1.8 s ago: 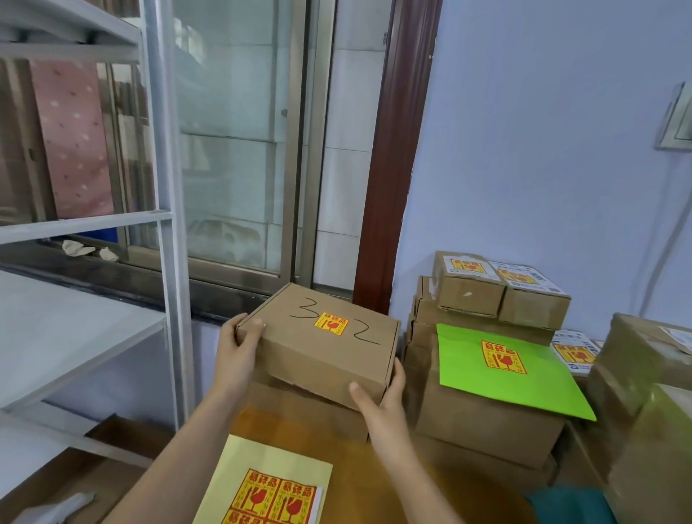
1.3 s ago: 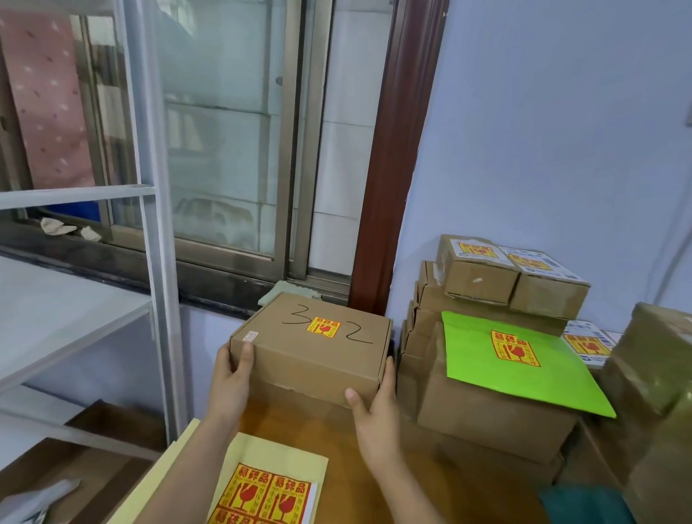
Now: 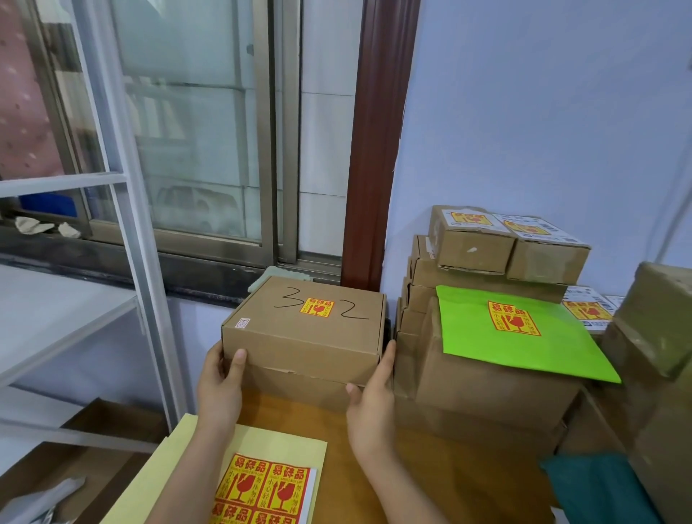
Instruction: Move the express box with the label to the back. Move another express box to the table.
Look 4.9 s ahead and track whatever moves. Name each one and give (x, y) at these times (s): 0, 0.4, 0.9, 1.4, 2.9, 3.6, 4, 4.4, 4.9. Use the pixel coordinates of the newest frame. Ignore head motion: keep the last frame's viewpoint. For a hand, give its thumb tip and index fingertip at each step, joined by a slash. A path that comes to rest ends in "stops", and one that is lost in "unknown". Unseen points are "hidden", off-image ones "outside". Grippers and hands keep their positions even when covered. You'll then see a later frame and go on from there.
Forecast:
cardboard box marked 3-2: (306, 327) (308, 328) (313, 329) (315, 365) stops
flat cardboard box marked 4-4: hidden hidden hidden outside outside outside outside (354, 510) (327, 389)
left hand: (239, 348)/(226, 336) (240, 351)/(226, 338) (242, 351)/(229, 338) (241, 374)/(216, 349) outside outside outside outside/(200, 506) (206, 367)/(202, 367)
right hand: (352, 384)/(395, 339) (355, 387)/(396, 341) (355, 383)/(398, 339) (366, 391)/(385, 351) outside outside outside outside/(589, 485) (479, 433)/(511, 370)

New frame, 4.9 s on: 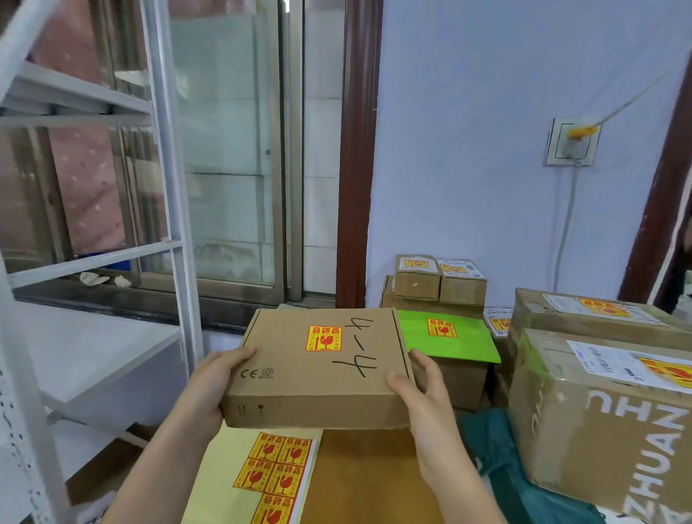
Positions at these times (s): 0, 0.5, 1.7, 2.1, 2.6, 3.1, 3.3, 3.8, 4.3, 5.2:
flat cardboard box marked 4-4: (319, 365) (304, 327) (312, 323) stops
ZHUAN printed cardboard box: (611, 427) (611, 427) (611, 427) (611, 427) (611, 427) (611, 427) (592, 413) (582, 413) (583, 413) (571, 384)
left hand: (255, 348)/(250, 352) (251, 308)/(245, 316) (278, 309)/(262, 307) (272, 324)/(248, 316) (343, 367)/(337, 347) (535, 376)/(525, 348) (559, 349)/(556, 331) (552, 322)/(570, 337) (561, 336)/(585, 359) (537, 311)/(562, 339)
right hand: (387, 369)/(406, 342) (358, 330)/(364, 313) (342, 347)/(365, 319) (343, 357)/(368, 329) (383, 378)/(373, 353) (620, 363)/(592, 342) outside outside outside outside

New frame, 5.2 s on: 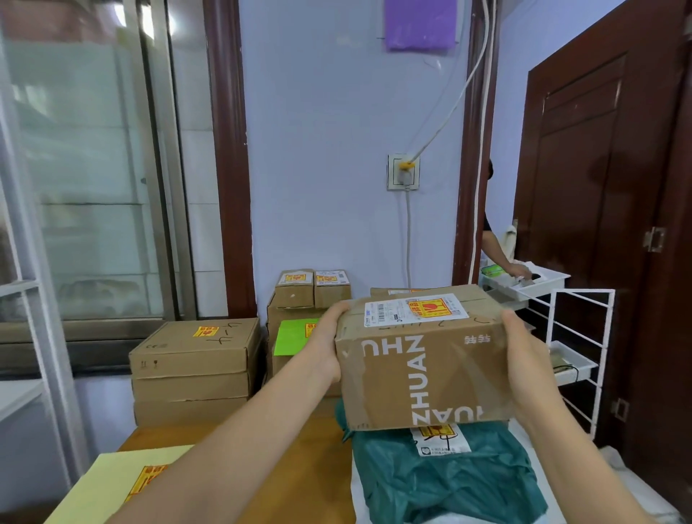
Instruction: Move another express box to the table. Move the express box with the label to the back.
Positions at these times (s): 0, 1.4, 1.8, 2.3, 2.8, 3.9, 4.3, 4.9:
ZHUAN printed cardboard box: (424, 359) (220, 307) (197, 277) (197, 283) (207, 308) (210, 299) stops
left hand: (358, 303)/(373, 321) (130, 262)/(145, 274) (109, 234)/(107, 227) (124, 256)/(116, 253) (132, 289)/(154, 293) (184, 336)/(166, 319) (214, 376)/(200, 338) (186, 417)/(190, 377)
right hand: (504, 308)/(478, 326) (277, 281)/(257, 286) (258, 283)/(237, 278) (247, 285)/(229, 271) (236, 288)/(255, 271) (212, 330)/(223, 313) (214, 344)/(216, 321) (205, 341)/(202, 324)

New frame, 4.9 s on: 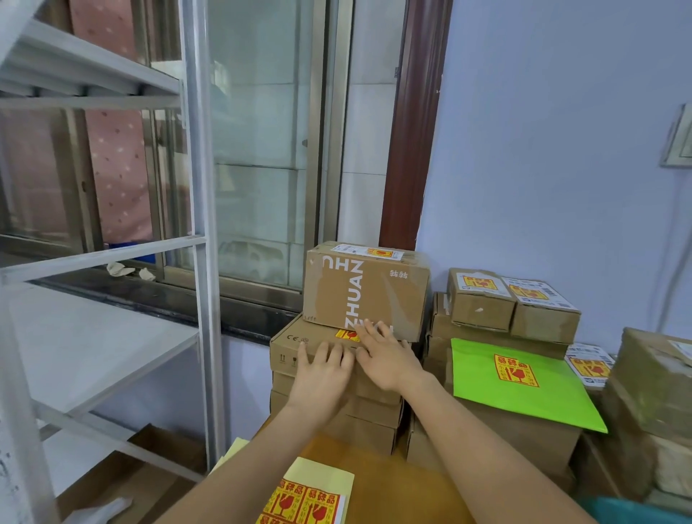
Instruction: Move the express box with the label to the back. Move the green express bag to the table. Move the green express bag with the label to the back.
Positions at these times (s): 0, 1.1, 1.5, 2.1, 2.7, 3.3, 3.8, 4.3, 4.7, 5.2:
green express bag: (633, 512) (633, 512) (633, 512) outside outside outside outside outside (484, 459) (401, 372)
left hand: (327, 432)/(335, 380) (348, 386)/(347, 351) (402, 428)/(399, 401) outside outside outside outside/(611, 509) (480, 472)/(465, 428) (378, 386)/(377, 347) (310, 300)/(326, 308)
right hand: (359, 344)/(355, 319) (367, 373)/(364, 375) (437, 417)/(424, 400) outside outside outside outside outside (609, 439)/(602, 397) (495, 351)/(501, 322)

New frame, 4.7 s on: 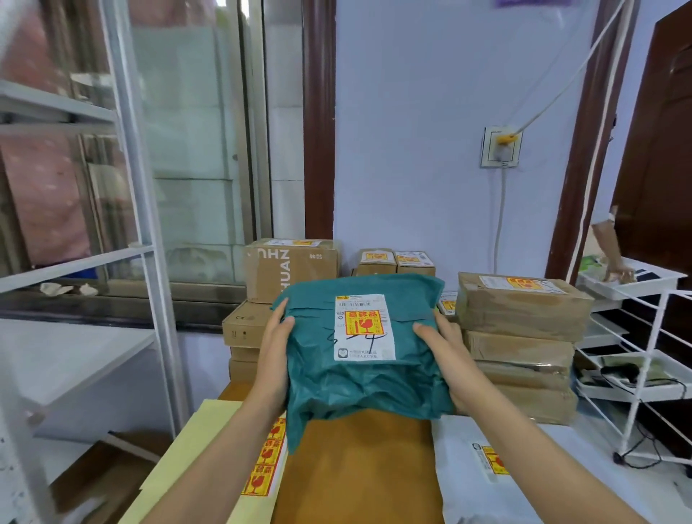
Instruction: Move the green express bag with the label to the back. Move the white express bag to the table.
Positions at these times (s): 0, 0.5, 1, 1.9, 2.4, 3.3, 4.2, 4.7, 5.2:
green express bag: (362, 351) (315, 311) (294, 297) (281, 295) (300, 314) stops
white express bag: (514, 475) (514, 475) (514, 475) (514, 475) (514, 475) (544, 484) (539, 489) (514, 474) (451, 377)
left hand: (294, 316)/(294, 296) (248, 275)/(260, 280) (245, 263)/(255, 278) (211, 265)/(220, 278) (261, 280)/(266, 286) (464, 454)/(450, 436) (464, 463)/(454, 432) (441, 443)/(423, 406) (365, 354)/(342, 322)
right hand: (414, 320)/(416, 303) (362, 288)/(371, 274) (339, 282)/(347, 273) (317, 297)/(328, 282) (355, 316)/(352, 310) (556, 452)/(566, 470) (577, 460)/(568, 450) (556, 439)/(542, 432) (493, 353)/(485, 329)

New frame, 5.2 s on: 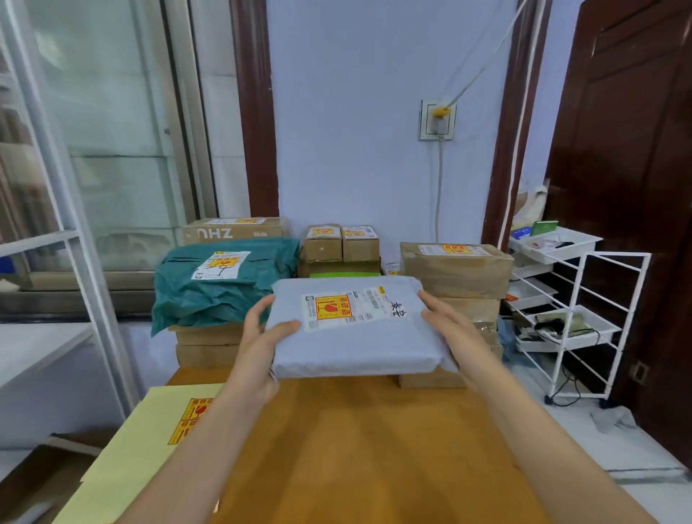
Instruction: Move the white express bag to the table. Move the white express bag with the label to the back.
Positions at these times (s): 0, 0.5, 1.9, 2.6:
white express bag: (355, 326) (265, 256) (213, 249) (202, 249)
left hand: (302, 323)/(280, 295) (210, 251)/(205, 245) (177, 236)/(164, 236) (201, 268)/(183, 259)
right hand: (421, 312)/(416, 291) (325, 261)/(345, 221) (251, 247)/(247, 240) (250, 270)/(249, 243)

